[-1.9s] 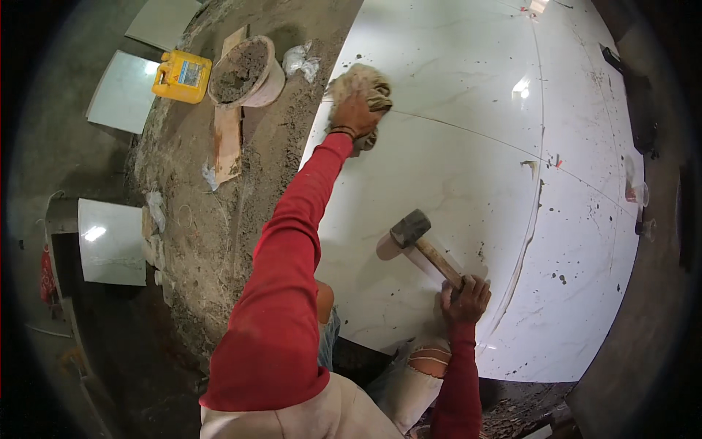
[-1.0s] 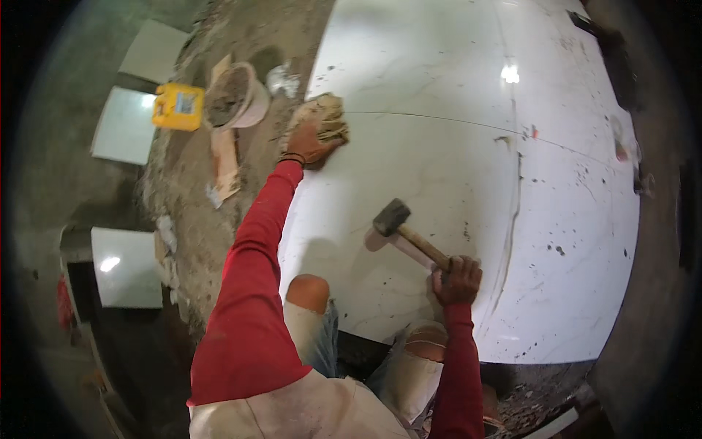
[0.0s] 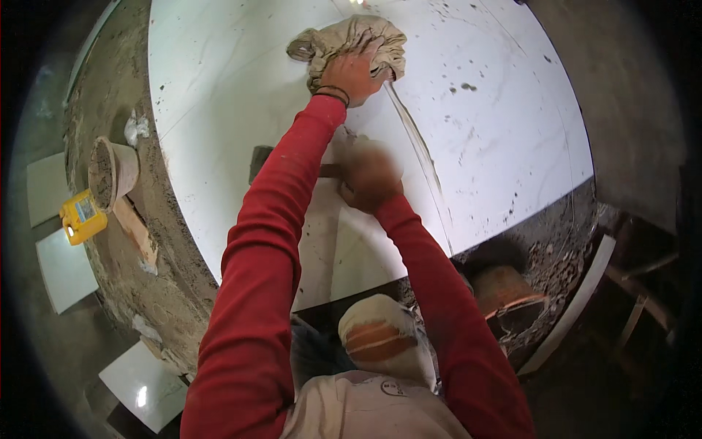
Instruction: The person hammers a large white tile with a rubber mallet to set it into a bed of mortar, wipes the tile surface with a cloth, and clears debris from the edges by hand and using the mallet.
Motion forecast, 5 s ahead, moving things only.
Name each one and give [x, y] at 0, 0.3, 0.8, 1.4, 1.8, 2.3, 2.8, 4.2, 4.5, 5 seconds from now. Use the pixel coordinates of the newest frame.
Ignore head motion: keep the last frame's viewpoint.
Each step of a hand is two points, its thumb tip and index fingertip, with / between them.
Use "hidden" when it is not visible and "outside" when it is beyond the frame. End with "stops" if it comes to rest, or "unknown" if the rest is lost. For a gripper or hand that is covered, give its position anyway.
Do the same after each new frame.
rubber mallet with wooden handle: [263, 165] [262, 202] [264, 240] [264, 240] [264, 240] [264, 240] [264, 240] [459, 300] [352, 250] [418, 330]
dirty beige cloth: [351, 44] [377, 100] [446, 227] [588, 295] [636, 351] [634, 243] [548, 98] [466, 172] stops
left hand: [390, 72]/[377, 37] [414, 132]/[408, 93] [450, 254]/[462, 229] [575, 362]/[593, 335] [513, 358]/[490, 338] [557, 357]/[573, 287] [492, 324]/[488, 274] [303, 138]/[292, 119] [280, 146]/[273, 128] [273, 154]/[264, 136]
right hand: [343, 182]/[354, 166] [319, 219]/[323, 195] [308, 284]/[314, 261] [582, 310]/[602, 289] [617, 321]/[634, 306] [648, 300]/[653, 263] [558, 104]/[567, 78] [461, 280]/[472, 256] [411, 273]/[423, 253] [408, 283]/[413, 279]

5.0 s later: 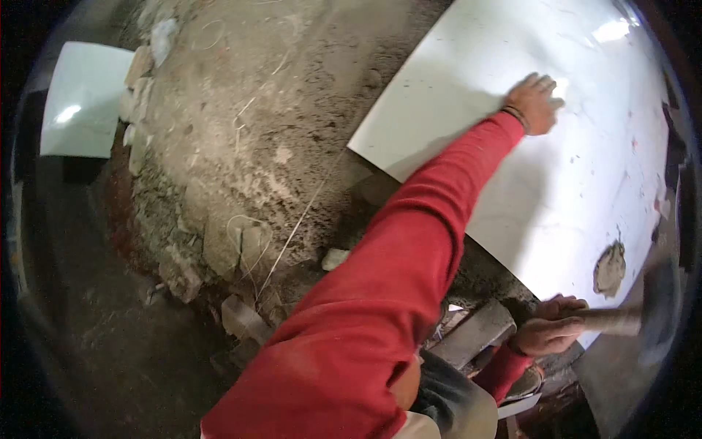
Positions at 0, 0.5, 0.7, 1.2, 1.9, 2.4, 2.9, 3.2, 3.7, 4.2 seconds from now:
rubber mallet with wooden handle: [631, 319] [527, 224] [631, 329] [554, 201] [617, 186] [488, 188] [629, 241] [634, 229] [539, 170] [615, 257]
left hand: [551, 114]/[557, 100] [520, 116]/[532, 102] [518, 117]/[530, 104] [515, 93]/[528, 82] [518, 97]/[529, 86] [498, 91]/[513, 83] [500, 87]/[514, 80] [498, 86]/[512, 79] [499, 79]/[510, 68] [509, 73]/[514, 59]
right hand: [558, 295]/[550, 295] [521, 280]/[523, 277] [560, 286]/[558, 276] [528, 249]/[529, 248] [538, 253]/[535, 248] [510, 249]/[513, 241] [524, 242]/[524, 233] [547, 244]/[531, 231] [519, 238]/[526, 225] [536, 246]/[544, 236]

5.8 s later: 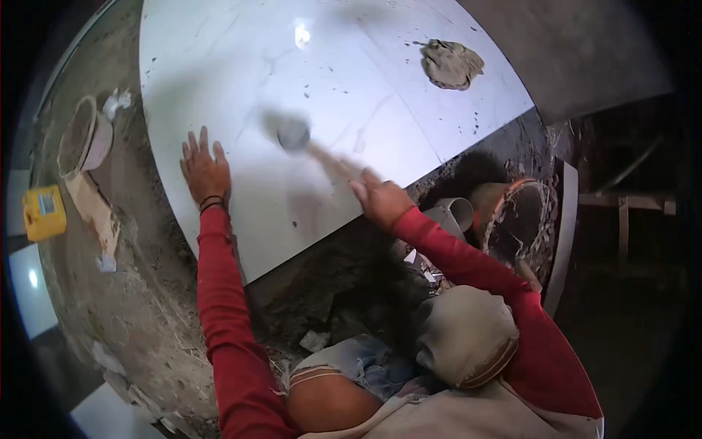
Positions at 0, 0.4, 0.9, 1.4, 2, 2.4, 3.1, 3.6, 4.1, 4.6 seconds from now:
rubber mallet with wooden handle: [309, 145] [299, 101] [319, 122] [295, 61] [371, 114] [420, 66] [293, 40] outside [213, 47] outside
left hand: [215, 146]/[201, 129] [205, 146]/[190, 130] [207, 145]/[193, 130] [205, 148]/[190, 132] [272, 142]/[248, 122] [293, 119]/[274, 96] [236, 88]/[224, 70] [207, 103]/[190, 89] [193, 107]/[171, 101] [184, 129]/[163, 121]
right hand: [347, 178]/[358, 163] [337, 164]/[352, 153] [340, 179]/[353, 167] [357, 163]/[367, 155] [400, 187]/[407, 181] [408, 155]/[414, 149] [327, 82]/[338, 66] [278, 22]/[288, 29] [250, 64]/[257, 56] [231, 49]/[238, 59]

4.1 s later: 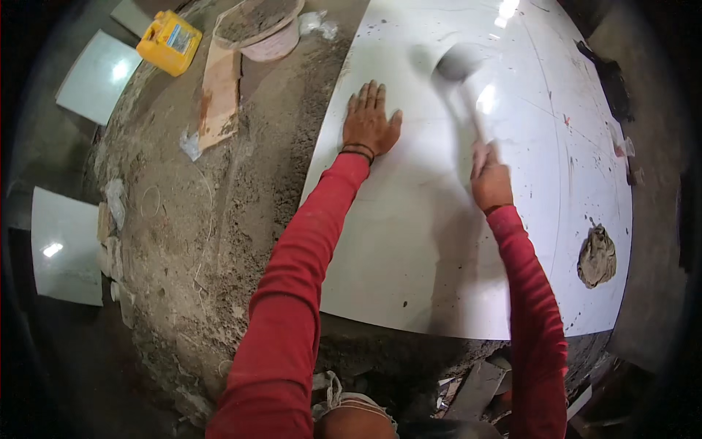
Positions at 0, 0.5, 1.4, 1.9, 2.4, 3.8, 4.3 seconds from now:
rubber mallet with wooden handle: [464, 88] [525, 35] [457, 26] [446, 124] [566, 96] [408, 57] [463, 72]
left hand: [394, 114]/[377, 86] [371, 124]/[358, 97] [374, 159]/[356, 127] [388, 190]/[368, 152] [384, 206]/[362, 168] [386, 208]/[361, 168] [391, 214]/[369, 175]
right hand: [483, 139]/[489, 135] [488, 117]/[482, 128] [468, 103]/[465, 118] [487, 157]/[496, 159] [505, 172]/[499, 175] [433, 122]/[440, 129] [455, 152]/[461, 152]

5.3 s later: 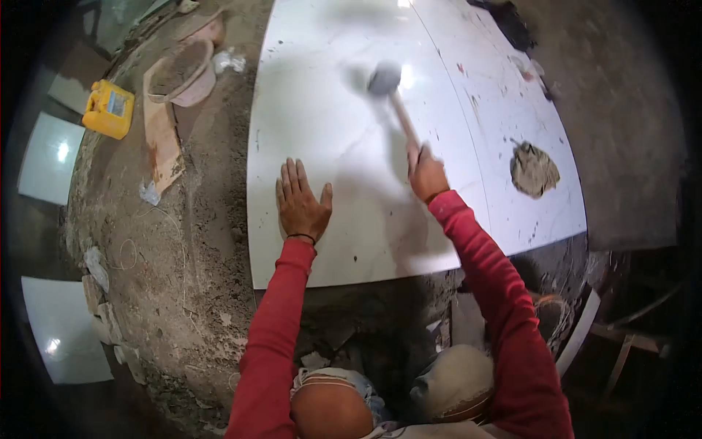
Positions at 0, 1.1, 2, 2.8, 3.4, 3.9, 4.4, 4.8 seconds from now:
rubber mallet with wooden handle: [394, 99] [466, 132] [463, 81] [399, 169] [437, 210] [424, 202] [417, 119] [440, 102]
left hand: [324, 184]/[296, 159] [331, 211]/[305, 185] [318, 183]/[293, 159] [321, 183]/[302, 157] [315, 173]/[299, 150] [308, 162]/[290, 138] [302, 141]/[282, 120] [297, 117]/[278, 98]
right hand: [414, 140]/[420, 144] [429, 207]/[437, 194] [441, 185]/[432, 196] [428, 214]/[432, 202] [449, 232]/[441, 220] [409, 225]/[417, 234] [419, 177]/[401, 191] [393, 154]/[386, 173]

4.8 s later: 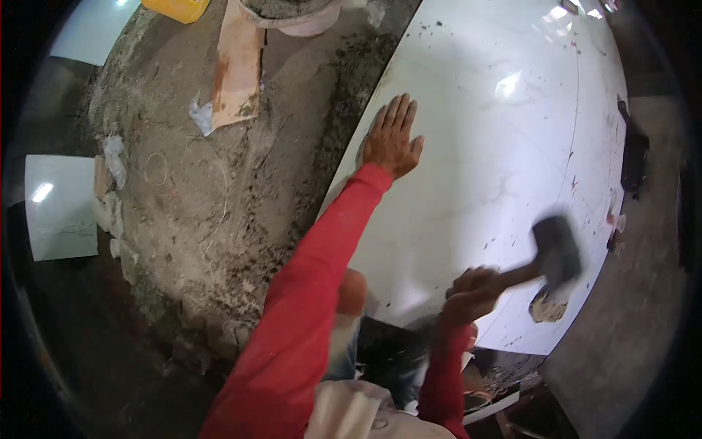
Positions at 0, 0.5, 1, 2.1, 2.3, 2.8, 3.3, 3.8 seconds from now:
rubber mallet with wooden handle: [542, 263] [487, 199] [471, 214] [454, 196] [560, 133] [510, 133] [469, 127] [442, 136]
right hand: [479, 271]/[461, 269] [462, 249]/[455, 256] [463, 254]/[461, 251] [457, 238]/[453, 243] [530, 198]/[507, 191] [468, 179]/[463, 181] [459, 176]/[460, 177] [447, 184]/[449, 186]

